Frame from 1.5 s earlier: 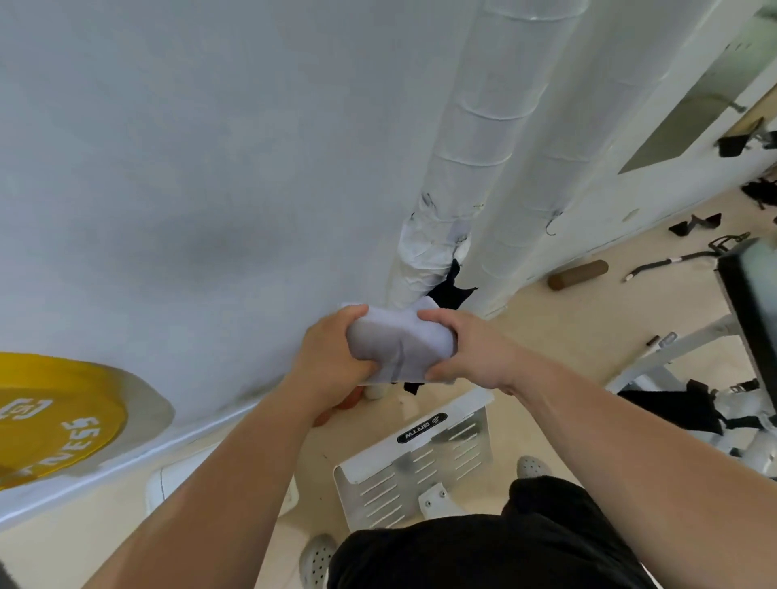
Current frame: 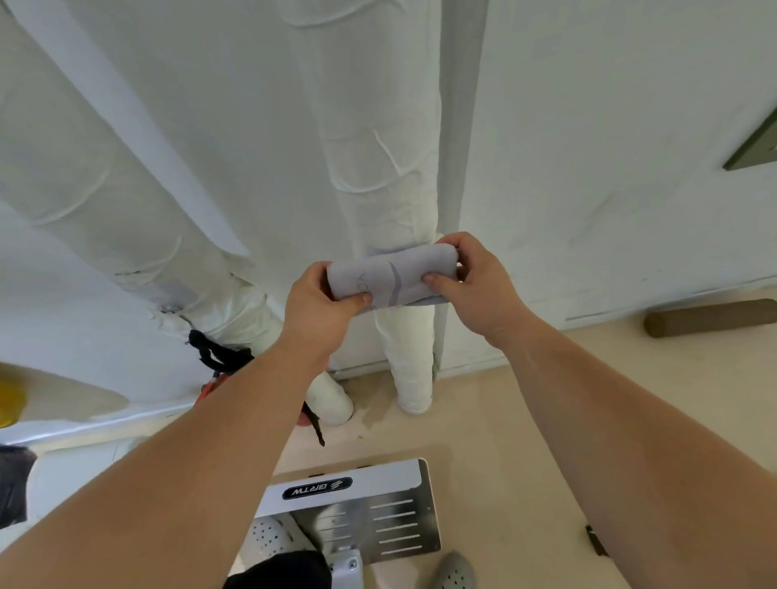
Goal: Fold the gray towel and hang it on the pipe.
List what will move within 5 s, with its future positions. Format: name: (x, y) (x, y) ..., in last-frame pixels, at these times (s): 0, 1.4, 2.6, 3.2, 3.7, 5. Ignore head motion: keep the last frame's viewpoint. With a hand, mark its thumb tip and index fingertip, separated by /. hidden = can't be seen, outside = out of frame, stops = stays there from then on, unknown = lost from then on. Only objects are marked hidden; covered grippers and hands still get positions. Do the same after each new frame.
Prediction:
gray towel: (393, 276) (390, 282) (390, 282) (400, 281) (401, 284) (391, 294)
left hand: (366, 294)/(348, 273) (392, 294)/(358, 273) (368, 291)/(352, 268) (392, 299)/(362, 283) (387, 302)/(361, 286) (323, 367)/(308, 306)
right hand: (429, 276)/(436, 253) (402, 301)/(419, 262) (408, 287)/(421, 265) (405, 300)/(424, 256) (404, 302)/(423, 257) (384, 350)/(427, 293)

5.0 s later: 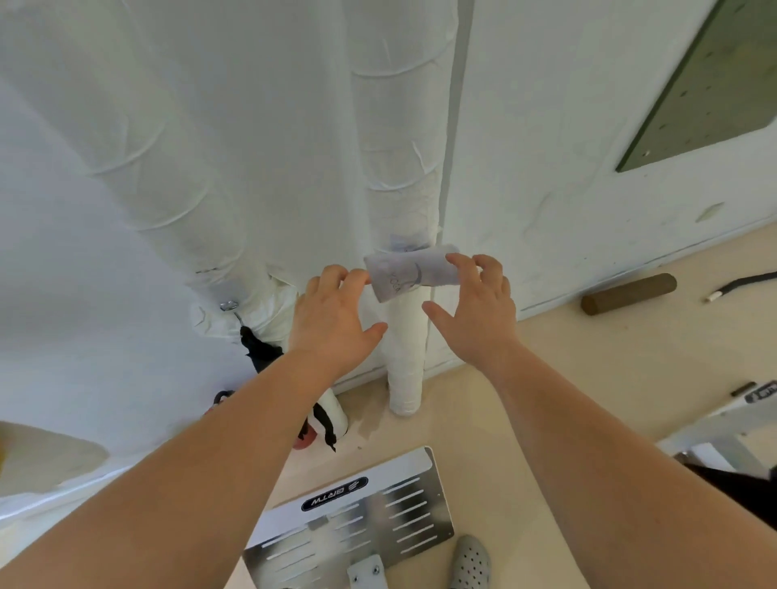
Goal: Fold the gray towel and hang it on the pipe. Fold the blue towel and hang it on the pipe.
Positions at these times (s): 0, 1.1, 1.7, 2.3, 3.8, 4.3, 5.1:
left hand: (384, 322)/(365, 279) outside outside outside outside (6, 552)/outside outside
right hand: (429, 303)/(453, 257) outside outside outside outside outside outside

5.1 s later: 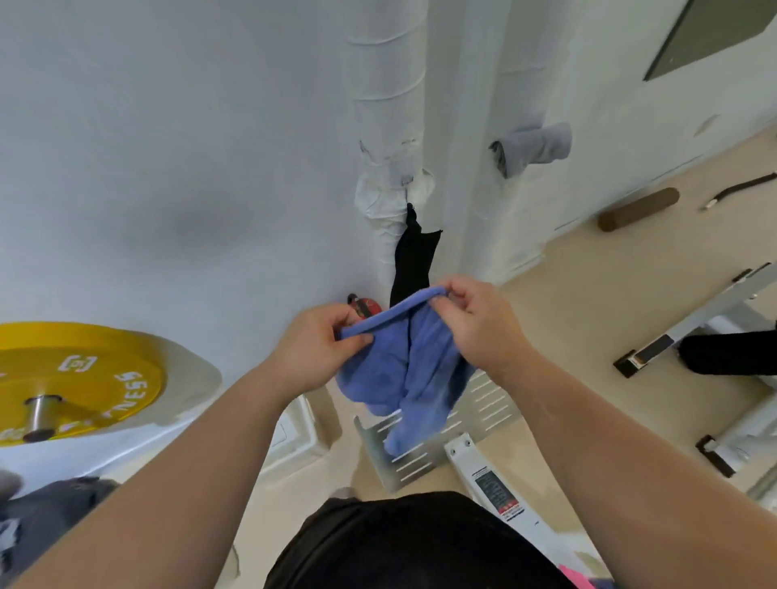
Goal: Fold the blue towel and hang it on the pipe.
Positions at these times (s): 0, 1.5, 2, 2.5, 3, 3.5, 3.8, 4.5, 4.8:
blue towel: (404, 362) (462, 336) (460, 371) (431, 331) (394, 312) (405, 325) (431, 329) (431, 336) (435, 334)
left hand: (364, 337)/(356, 343) (423, 295)/(445, 315) (429, 300)/(450, 317) (392, 257)/(408, 268) (305, 226)/(323, 234) (296, 246)/(314, 249) (325, 254)/(339, 257) (316, 289)/(330, 295) (339, 302)/(355, 293)
right hand: (437, 299)/(431, 307) (443, 306)/(451, 307) (440, 308)/(451, 313) (438, 326)/(447, 323) (462, 315)/(466, 311) (493, 298)/(499, 319) (506, 315)/(504, 336) (513, 330)/(540, 335) (535, 322)/(559, 332)

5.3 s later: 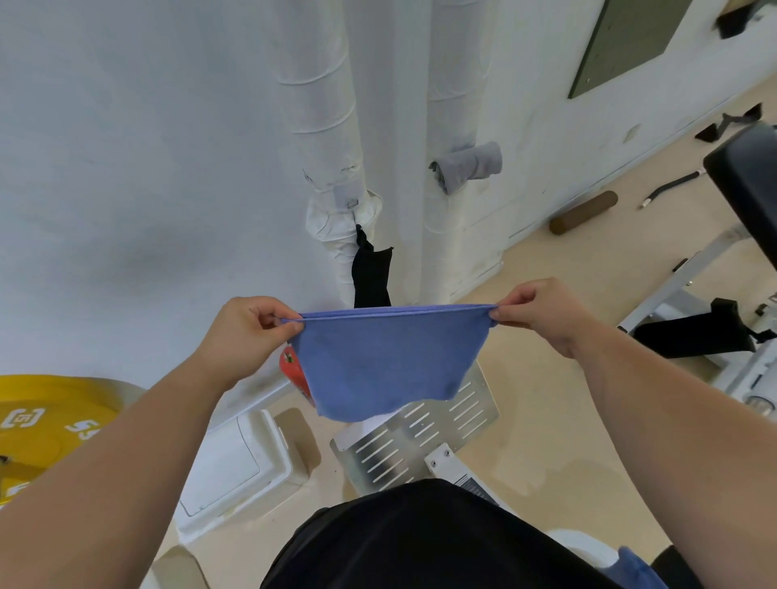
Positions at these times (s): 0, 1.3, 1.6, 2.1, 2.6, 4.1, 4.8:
blue towel: (388, 359) (392, 372) (389, 378) (405, 388) (382, 323) (385, 303) (388, 331)
left hand: (296, 325)/(299, 326) (376, 312)/(384, 313) (375, 319)/(387, 332) (391, 335)/(406, 325) (334, 283)/(349, 277) (329, 209)/(332, 217) (280, 297)/(294, 282)
right hand: (496, 321)/(502, 315) (402, 336)/(383, 320) (387, 334)/(388, 329) (387, 323)/(407, 323) (436, 281)/(447, 284) (433, 335)/(436, 328) (480, 312)/(477, 303)

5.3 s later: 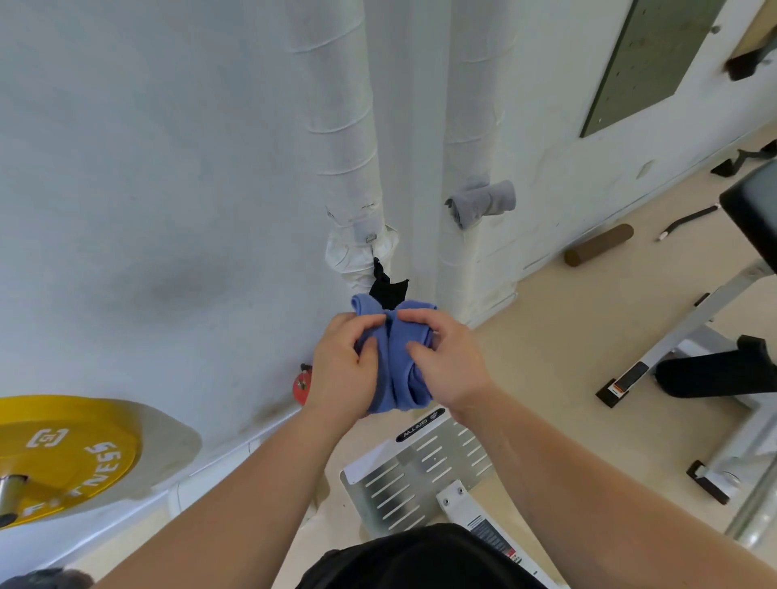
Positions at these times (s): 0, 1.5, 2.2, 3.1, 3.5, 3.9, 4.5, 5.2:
blue towel: (395, 356) (397, 349) (413, 327) (253, 138) outside outside outside outside
left hand: (365, 342)/(382, 319) (357, 321)/(337, 288) (384, 357)/(369, 289) (242, 149)/(225, 92) (281, 30)/outside outside outside outside
right hand: (413, 347)/(397, 318) (430, 338)/(443, 280) (441, 343)/(432, 281) (327, 128)/(304, 119) (346, 6)/outside outside outside outside

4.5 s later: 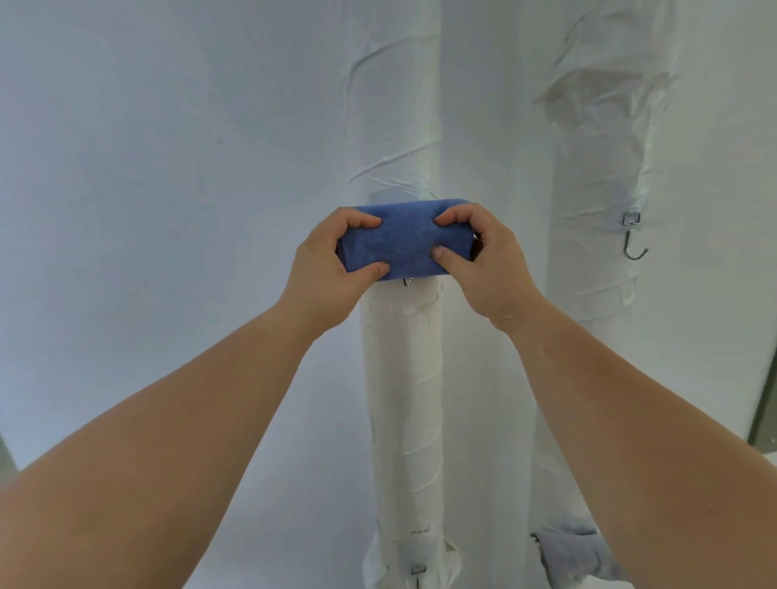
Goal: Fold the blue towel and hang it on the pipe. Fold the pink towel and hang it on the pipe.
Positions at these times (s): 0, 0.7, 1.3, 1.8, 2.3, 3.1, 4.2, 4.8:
blue towel: (407, 239) (407, 254) (415, 254) (399, 261) (352, 287) hidden hidden hidden
left hand: (382, 268)/(375, 225) (399, 267)/(375, 239) (404, 281)/(383, 240) (370, 287)/(355, 220) (371, 515)/(370, 429) unknown
right hand: (440, 254)/(440, 224) (421, 262)/(440, 239) (429, 271)/(443, 245) (440, 281)/(457, 229) (445, 516)/(495, 454) unknown

